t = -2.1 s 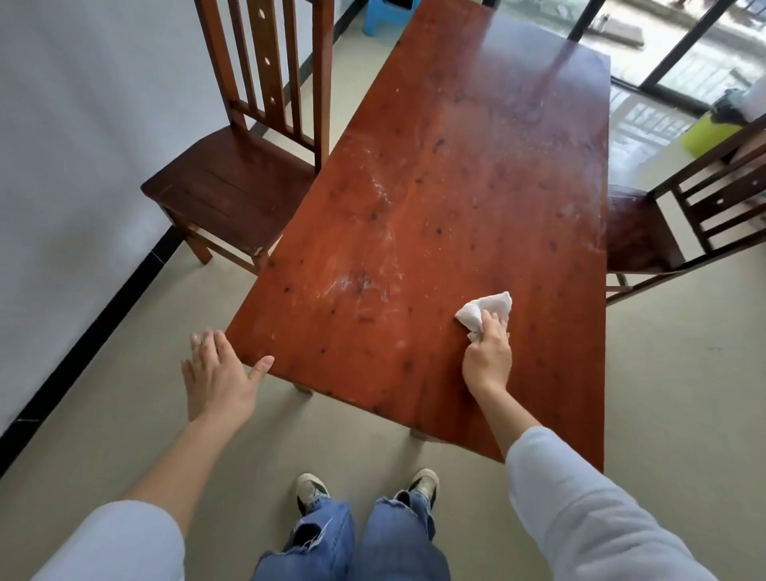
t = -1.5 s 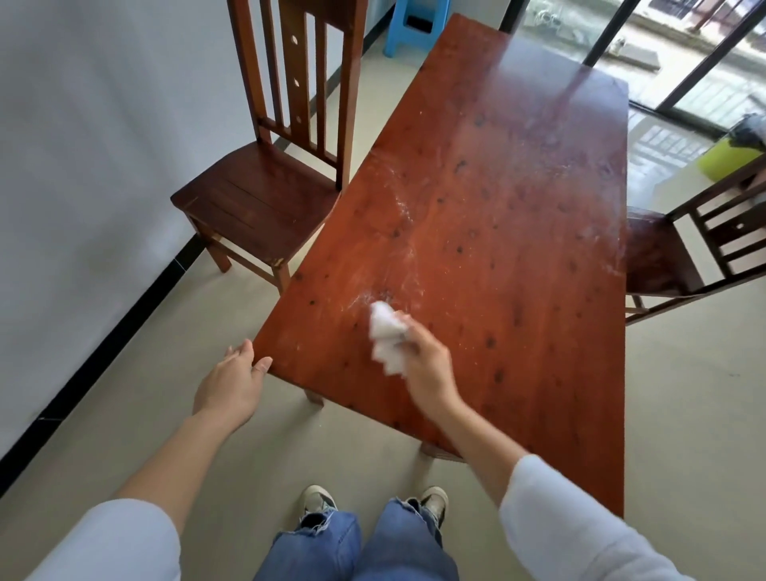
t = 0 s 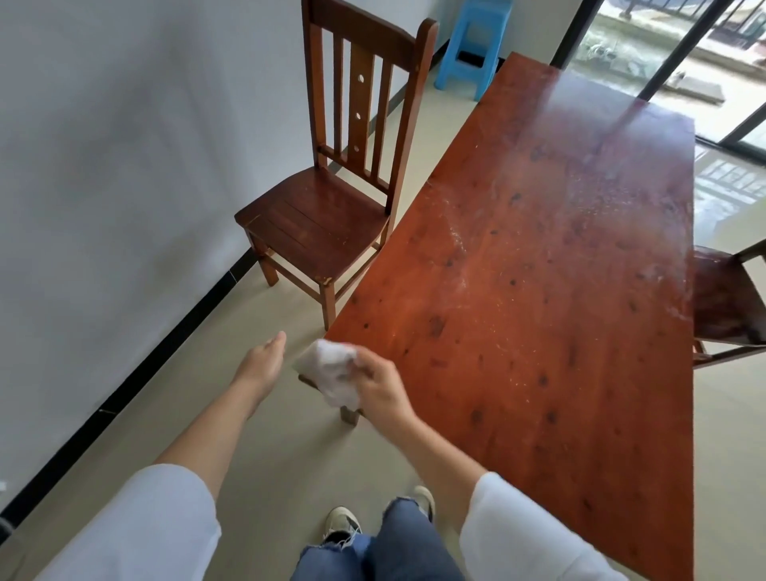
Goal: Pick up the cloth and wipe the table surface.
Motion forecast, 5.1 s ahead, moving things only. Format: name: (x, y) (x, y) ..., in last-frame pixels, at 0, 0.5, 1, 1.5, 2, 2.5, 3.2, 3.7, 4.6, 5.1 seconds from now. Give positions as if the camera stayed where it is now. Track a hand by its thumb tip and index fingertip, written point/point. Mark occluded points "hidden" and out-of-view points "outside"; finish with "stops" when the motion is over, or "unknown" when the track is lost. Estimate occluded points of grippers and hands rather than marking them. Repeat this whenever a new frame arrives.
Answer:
white cloth: (332, 370) (541, 290) (360, 247) (494, 213) (469, 169) (456, 167) (493, 186) (461, 199) (448, 240) (347, 396)
left hand: (282, 332)/(283, 340) (354, 301)/(343, 295) (350, 286)/(354, 307) (387, 239)/(382, 239) (397, 218)/(393, 227) (404, 211)/(398, 214) (369, 251)/(377, 270) (346, 292)/(358, 307) (316, 302)/(337, 330) (318, 338)/(329, 346)
right hand: (357, 375)/(332, 357) (536, 306)/(542, 287) (375, 257)/(363, 235) (497, 238)/(495, 219) (478, 181)/(475, 160) (469, 186)/(459, 173) (496, 210)/(490, 194) (475, 207)/(470, 190) (458, 263)/(450, 240) (373, 401)/(363, 367)

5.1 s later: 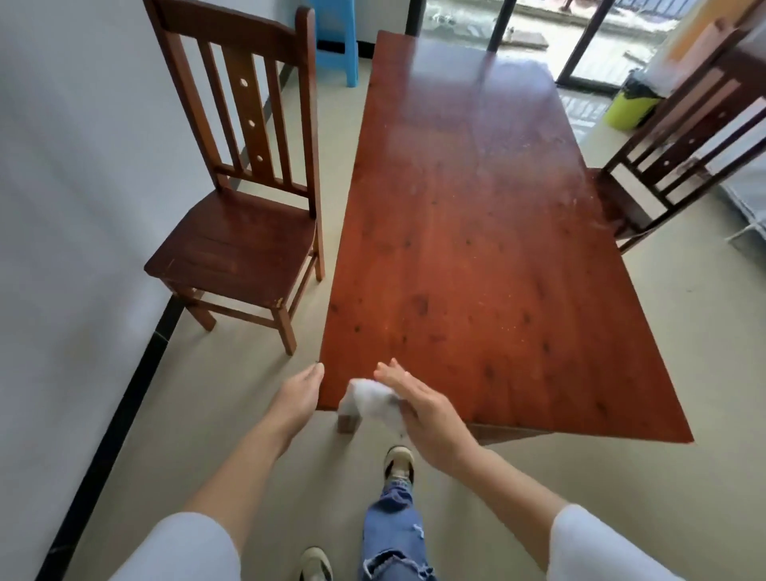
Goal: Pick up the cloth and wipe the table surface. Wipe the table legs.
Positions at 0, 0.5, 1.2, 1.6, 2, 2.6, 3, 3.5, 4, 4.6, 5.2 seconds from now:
white cloth: (372, 404) (435, 308) (418, 351) (365, 455) (387, 433) (354, 401) (357, 404) (343, 434) (355, 437) (365, 420) (358, 432)
left hand: (317, 360)/(327, 364) (317, 378)/(316, 362) (318, 376)/(317, 360) (318, 381)/(321, 365) (328, 392)/(338, 369) (330, 387)/(344, 372) (329, 385)/(345, 371) (328, 394)/(341, 378) (335, 418)/(339, 397) (339, 413)/(340, 395) (338, 411)/(340, 393)
right hand: (399, 398)/(377, 370) (441, 335)/(431, 312) (425, 378)/(409, 354) (385, 457)/(364, 444) (394, 428)/(386, 423) (368, 411)/(353, 396) (364, 419)/(355, 402) (355, 439)/(346, 428) (368, 437)/(354, 432) (361, 419)/(356, 416) (356, 435)/(351, 427)

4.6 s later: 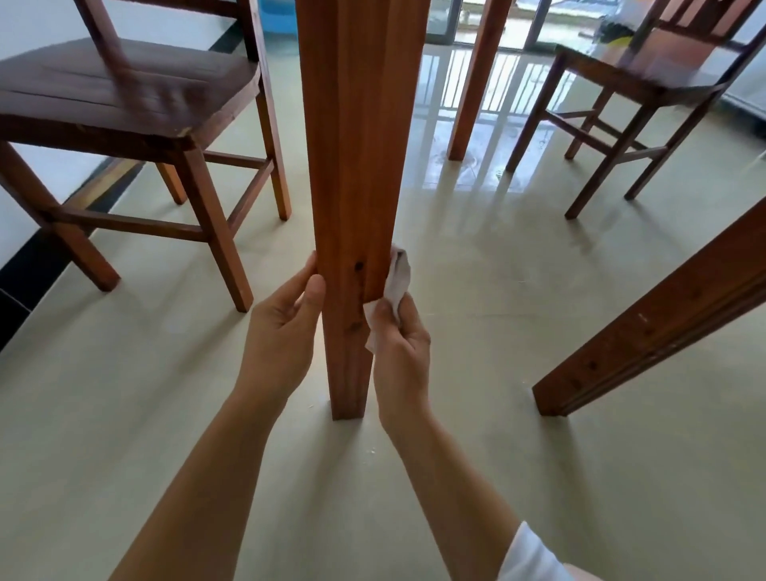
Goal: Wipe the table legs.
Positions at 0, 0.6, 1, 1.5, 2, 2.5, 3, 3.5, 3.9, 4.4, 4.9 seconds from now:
white cloth: (390, 291) (372, 371) (382, 326) (399, 181) outside (289, 148) (299, 209) (292, 210) (310, 346) (313, 336) (318, 353)
left hand: (322, 269)/(322, 248) (320, 270)/(320, 245) (318, 269)/(318, 244) (327, 276)/(322, 247) (307, 270)/(317, 243) (302, 283)/(324, 272) (275, 286)/(332, 303) (269, 274)/(335, 306) (261, 269)/(325, 295) (263, 258)/(331, 293) (259, 266)/(323, 301)
right hand: (378, 296)/(366, 276) (369, 378)/(356, 366) (380, 335)/(353, 329) (428, 187)/(395, 165) outside (354, 235)/(323, 222) (334, 264)/(334, 266) (311, 243)/(309, 239) (325, 376)/(330, 372) (317, 372)/(324, 370) (313, 388)/(318, 385)

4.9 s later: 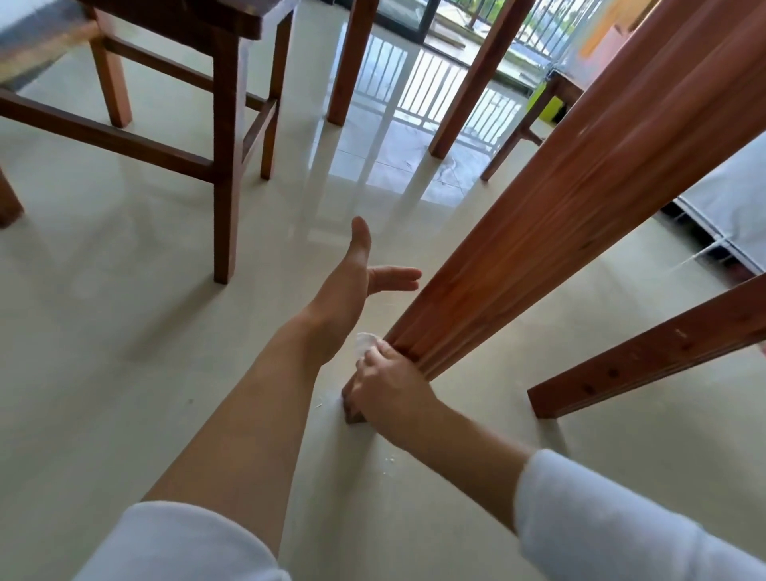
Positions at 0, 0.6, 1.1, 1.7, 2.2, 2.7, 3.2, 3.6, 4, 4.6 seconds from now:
white cloth: (365, 344) (364, 378) (452, 373) (459, 382) (387, 432) (481, 404) outside (550, 239) (471, 318) (406, 409)
left hand: (360, 224)/(430, 281) (413, 209)/(459, 261) (544, 211)/(502, 215) (649, 212)/(546, 200) (507, 279)/(475, 251) (531, 279)/(500, 245) outside/(656, 93) (741, 136)/(676, 112) (673, 215)/(588, 170) (574, 285)/(539, 195)
right hand: (362, 387)/(360, 383) (409, 407)/(415, 420) (484, 394)/(481, 397) (458, 405)/(456, 390) (385, 433)/(384, 418) (475, 400)/(506, 387) outside (558, 267)/(531, 249) (461, 340)/(462, 321) (407, 429)/(392, 408)

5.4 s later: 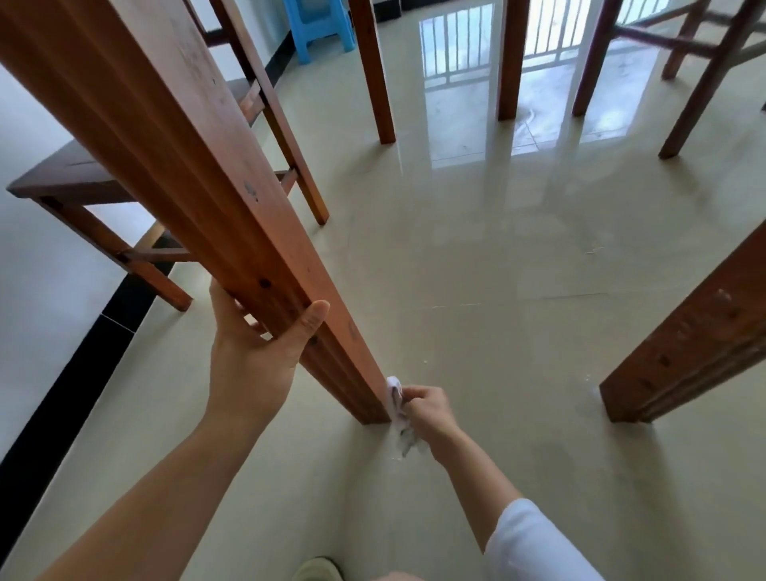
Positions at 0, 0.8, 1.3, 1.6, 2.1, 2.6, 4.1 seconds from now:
white cloth: (400, 413) outside outside outside outside outside hidden
left hand: (329, 301)/(248, 247) outside unknown
right hand: (406, 407)/(390, 415) outside outside outside outside outside unknown

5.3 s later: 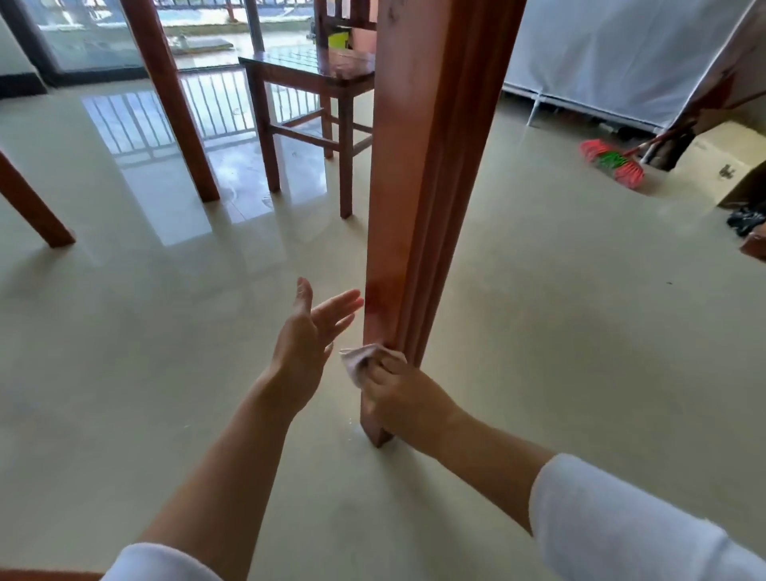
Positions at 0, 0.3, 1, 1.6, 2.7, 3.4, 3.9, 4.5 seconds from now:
white cloth: (363, 361) (364, 332) (364, 412) (404, 435) (458, 265) (480, 141) (470, 85) (469, 167)
left hand: (303, 277)/(367, 290) (328, 275)/(377, 296) (339, 288)/(378, 292) (414, 343)/(389, 293) (422, 343)/(412, 333) (443, 197)/(377, 223) (423, 196)/(364, 228) (424, 200)/(373, 225)
right hand: (392, 378)/(381, 375) (391, 350)/(376, 350) (381, 440)/(377, 428) (404, 441)/(402, 421) (460, 273)/(459, 247) (479, 163)/(484, 146) (474, 84)/(454, 46) (466, 170)/(461, 147)

